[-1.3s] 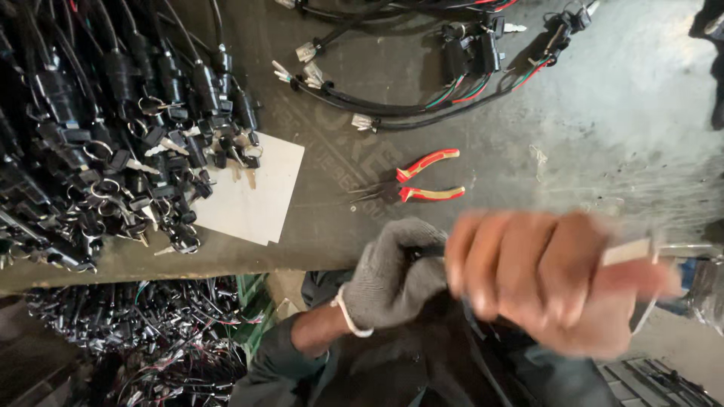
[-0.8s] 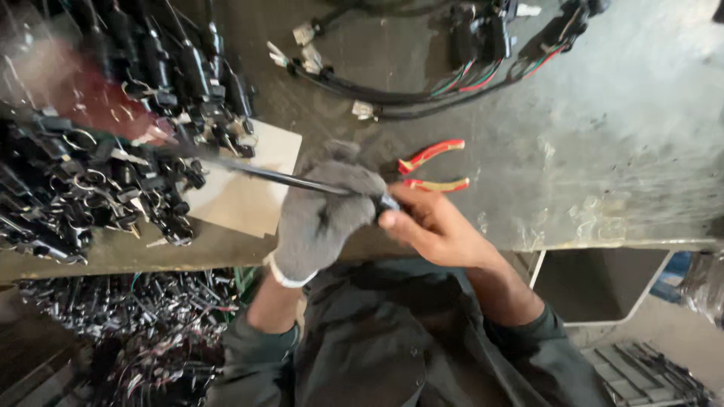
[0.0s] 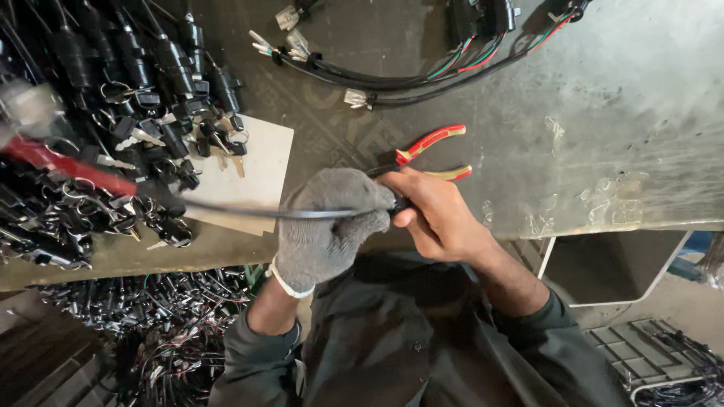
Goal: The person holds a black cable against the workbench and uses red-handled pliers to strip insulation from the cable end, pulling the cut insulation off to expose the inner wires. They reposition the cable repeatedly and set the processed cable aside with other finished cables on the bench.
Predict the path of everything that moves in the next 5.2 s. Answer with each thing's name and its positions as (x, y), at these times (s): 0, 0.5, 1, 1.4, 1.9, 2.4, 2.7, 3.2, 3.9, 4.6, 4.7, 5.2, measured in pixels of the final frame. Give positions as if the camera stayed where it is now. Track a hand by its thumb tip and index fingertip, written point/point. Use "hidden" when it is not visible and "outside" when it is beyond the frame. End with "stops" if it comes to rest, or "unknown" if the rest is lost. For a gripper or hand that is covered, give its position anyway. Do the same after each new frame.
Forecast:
red-handled needle-nose pliers: (409, 163) (409, 163) (409, 163) (409, 163) (406, 167) (423, 184) (415, 190) (415, 203) (418, 208) (434, 150) stops
black ignition switch with long cable: (271, 213) (282, 145) (281, 167) (343, 130) (288, 91) (457, 126) (449, 124) (427, 118) (440, 122) (77, 66) hidden hidden
black ignition switch with cable and white connector: (396, 83) (396, 83) (396, 83) (396, 83) (396, 83) (396, 83) (396, 83) (396, 83) (396, 83) (396, 83) (396, 83) (397, 152)
left hand: (386, 220)/(379, 204) (373, 207)/(363, 175) (398, 223)/(406, 184) (396, 214)/(404, 207) (330, 180)/(341, 158) (367, 230)/(375, 180) (351, 220)/(367, 158) (390, 227)/(358, 181) (395, 248)/(381, 184) (128, 148)/(57, 130) (130, 142)/(24, 125) (422, 211)/(427, 191)
right hand: (395, 216)/(388, 185) (387, 207)/(376, 188) (403, 209)/(383, 197) (406, 225)/(381, 205) (406, 191)/(421, 132) (409, 194)/(416, 172) (374, 183)/(416, 168) (400, 194)/(412, 182) (384, 198)/(404, 183) (428, 137)/(440, 79) (441, 111)/(448, 69) (429, 181)/(409, 153)

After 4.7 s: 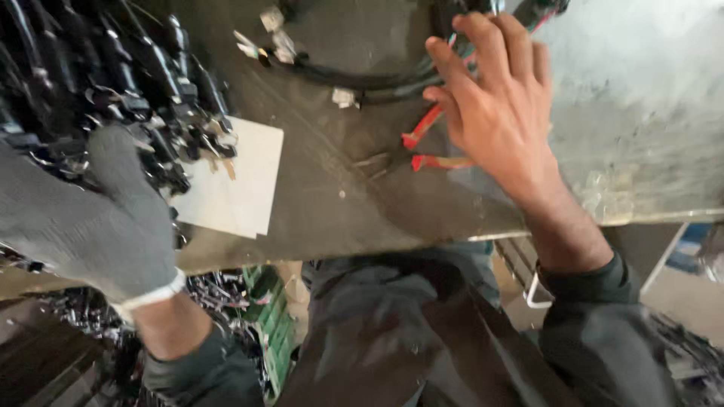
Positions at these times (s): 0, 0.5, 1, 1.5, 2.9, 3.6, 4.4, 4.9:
red-handled needle-nose pliers: (414, 153) (414, 153) (414, 153) (414, 153) (414, 153) (414, 153) (414, 153) (471, 160)
black ignition switch with cable and white connector: (382, 80) (386, 149) (342, 298) (397, 225) (286, 202) (295, 177) (308, 111) (409, 101)
left hand: (116, 147)/(7, 133) (413, 208)/(418, 187) (324, 197)/(356, 190) (383, 267)/(397, 229) (383, 219)/(369, 181) (389, 218)/(396, 176) (342, 185)/(333, 156) (365, 209)/(386, 178)
right hand: (430, 107)/(434, 66) (415, 177)/(396, 150) (362, 304)/(346, 279) (436, 242)/(399, 194) (389, 208)/(379, 181) (395, 200)/(377, 190) (368, 235)/(390, 163) (425, 173)/(427, 144)

